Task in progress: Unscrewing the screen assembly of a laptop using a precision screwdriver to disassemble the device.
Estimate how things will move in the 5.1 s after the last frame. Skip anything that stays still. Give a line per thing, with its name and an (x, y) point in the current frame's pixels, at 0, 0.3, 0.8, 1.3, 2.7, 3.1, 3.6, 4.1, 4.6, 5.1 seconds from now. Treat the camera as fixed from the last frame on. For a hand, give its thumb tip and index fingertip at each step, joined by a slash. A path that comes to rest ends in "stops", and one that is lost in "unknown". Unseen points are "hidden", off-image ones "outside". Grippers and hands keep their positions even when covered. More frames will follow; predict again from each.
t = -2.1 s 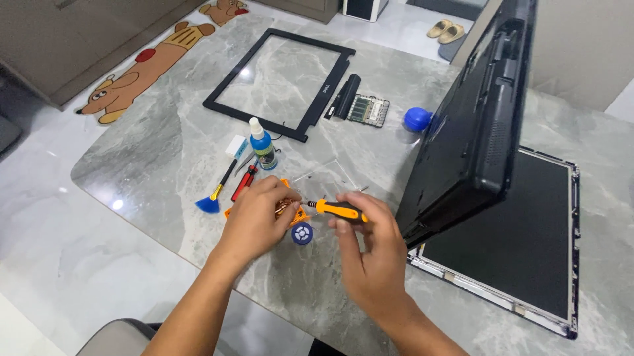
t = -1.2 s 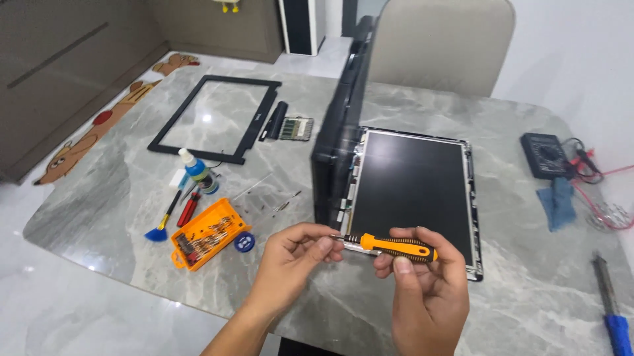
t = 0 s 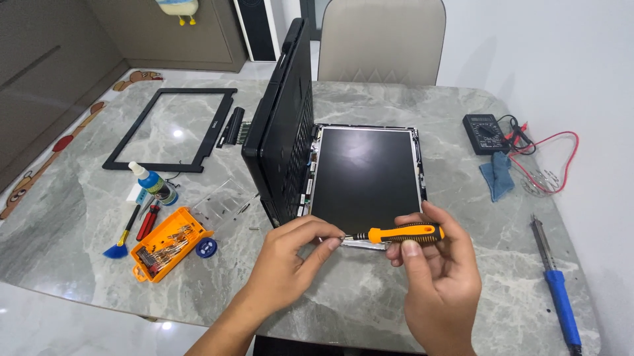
orange and black precision screwdriver: (397, 234) (397, 234) (400, 234) (478, 216) (465, 218) (469, 225) (466, 227) (460, 227) (445, 227) (441, 224)
left hand: (337, 240)/(344, 237) (338, 239)/(343, 233) (343, 239)/(347, 225) (377, 245)/(380, 231) (405, 247)/(425, 245) (401, 247)/(417, 250) (384, 263)/(426, 250) (397, 252)/(428, 249) (396, 252)/(427, 250) (402, 249)/(426, 250)
right hand: (411, 243)/(423, 209) (410, 240)/(421, 213) (415, 240)/(421, 219) (496, 217)/(510, 194) (468, 218)/(478, 191) (474, 224)/(485, 198) (468, 227)/(478, 205) (463, 229)/(472, 204) (438, 235)/(444, 212) (444, 228)/(443, 210)

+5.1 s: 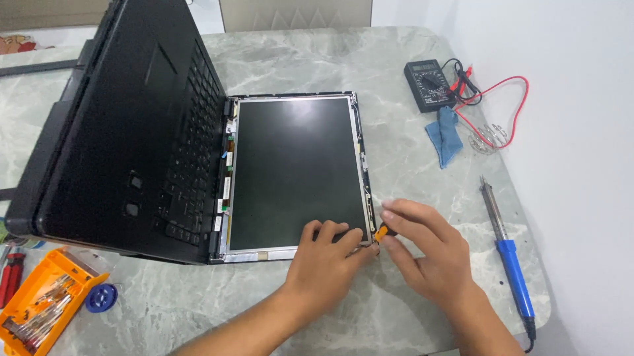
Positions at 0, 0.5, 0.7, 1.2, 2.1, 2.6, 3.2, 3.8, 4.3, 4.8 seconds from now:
orange and black precision screwdriver: (384, 231) (392, 234) (389, 231) (398, 232) (385, 232) (385, 231) (388, 230) (390, 231) (386, 225) (394, 225)
right hand: (388, 234)/(385, 215) (394, 229)/(402, 222) (404, 231)/(396, 217) (393, 236)/(405, 216) (388, 229)/(395, 223) (379, 229)/(387, 220) (399, 231)/(398, 217) (385, 235)/(397, 227) (381, 228)/(392, 215) (379, 230)/(401, 217)

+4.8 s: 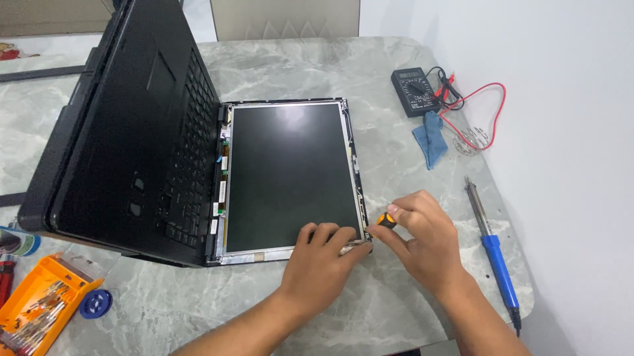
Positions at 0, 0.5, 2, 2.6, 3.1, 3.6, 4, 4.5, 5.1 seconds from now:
orange and black precision screwdriver: (385, 222) (390, 221) (415, 214) (405, 219) (401, 221) (396, 224) (392, 225) (415, 226) (431, 223)
black laptop with exposed screen panel: (216, 168) (216, 168) (216, 168) (216, 168) (216, 168) (216, 168) (218, 170) (218, 170) (237, 156)
left hand: (342, 250)/(366, 246) (333, 251)/(354, 249) (333, 255)/(361, 250) (334, 247)/(345, 254) (343, 251)/(347, 258) (364, 282)/(363, 275) (152, 232)/(30, 241) (114, 214)/(98, 200) (85, 140)/(98, 149)
right hand: (371, 227)/(391, 213) (377, 230)/(393, 217) (415, 216)/(443, 198) (391, 220)/(392, 193) (375, 241)/(372, 235) (372, 245)/(370, 243) (386, 239)/(388, 211) (414, 239)/(413, 209) (426, 233)/(431, 198)

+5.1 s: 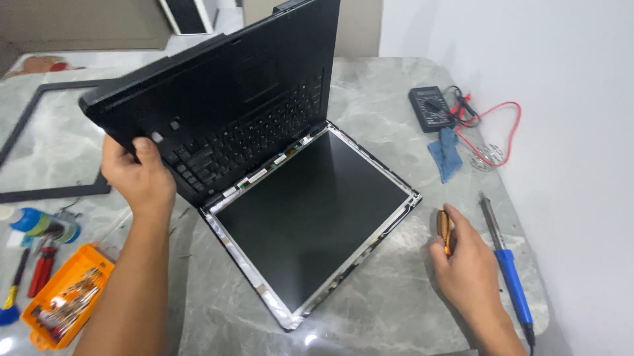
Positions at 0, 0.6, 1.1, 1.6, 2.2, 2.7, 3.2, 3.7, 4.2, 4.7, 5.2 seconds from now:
orange and black precision screwdriver: (445, 233) (457, 226) (452, 220) (448, 226) (451, 226) (448, 228) (452, 229) (445, 230) (457, 233) (474, 235) (470, 234)
black laptop with exposed screen panel: (262, 161) (309, 140) stops
left hand: (138, 138)/(145, 147) (195, 66)/(209, 78) (199, 62)/(208, 56) (192, 74)/(178, 49) (402, 265)/(405, 247) (409, 254)/(412, 246) (412, 252)/(414, 249) (410, 252)/(410, 246) (410, 256)/(417, 244) stops
right hand: (439, 243)/(446, 208) (460, 227)/(472, 200) (454, 221)/(477, 197) (448, 231)/(467, 203) (448, 232)/(473, 206) (445, 233)/(464, 209) (449, 233)/(470, 212) (443, 235)/(458, 212) (455, 234)/(476, 213) (477, 236)/(502, 218) (473, 235)/(501, 218)

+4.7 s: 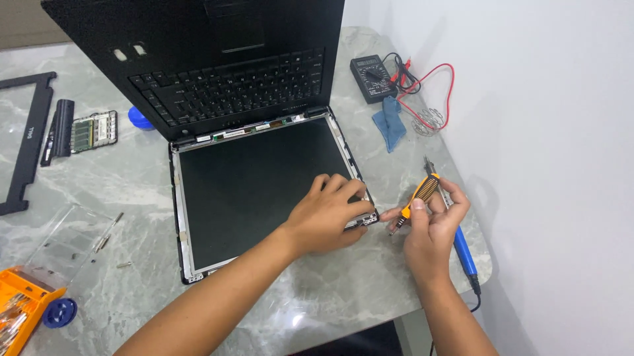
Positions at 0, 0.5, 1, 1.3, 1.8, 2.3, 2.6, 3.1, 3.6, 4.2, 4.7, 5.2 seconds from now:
orange and black precision screwdriver: (416, 201) (413, 200) (407, 198) (407, 198) (408, 197) (411, 197) (410, 198) (413, 199) (357, 229) (302, 286) (280, 292) (274, 252)
left hand: (360, 231)/(367, 214) (363, 230)/(368, 217) (364, 228)/(367, 212) (362, 228)/(366, 214) (357, 215)/(354, 163) (356, 144)/(321, 109) (350, 144)/(321, 116) (345, 148)/(336, 125) (314, 273)/(311, 261) (246, 310)/(253, 307) (231, 312)/(236, 305) (190, 311)/(185, 295)
right hand: (419, 201)/(440, 181) (414, 202)/(438, 181) (408, 201)/(438, 177) (408, 200)/(437, 179) (407, 200)/(433, 178) (410, 200)/(437, 179) (411, 201)/(438, 179) (412, 202)/(441, 180) (359, 232)/(394, 207) (307, 288)/(341, 270) (281, 299)/(319, 272) (272, 255)/(304, 234)

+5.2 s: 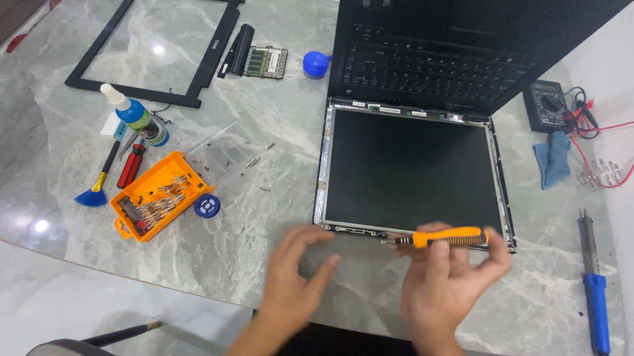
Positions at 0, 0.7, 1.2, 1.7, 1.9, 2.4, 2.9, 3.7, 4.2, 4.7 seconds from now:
orange and black precision screwdriver: (441, 238) (336, 203) (335, 205) (327, 206) (329, 209) (324, 220) stops
left hand: (334, 256)/(333, 240) (310, 241)/(318, 226) (308, 245)/(316, 229) (309, 245)/(319, 227) (309, 246)/(319, 226) (313, 246)/(318, 232) stops
right hand: (441, 241)/(484, 235) (334, 216)/(347, 186) (334, 218)/(346, 188) (337, 211)/(331, 187) (322, 219)/(331, 200) (336, 216)/(317, 203) (321, 215)/(327, 207) (329, 211)/(324, 207) (320, 210)/(324, 207) (331, 211)/(327, 211)

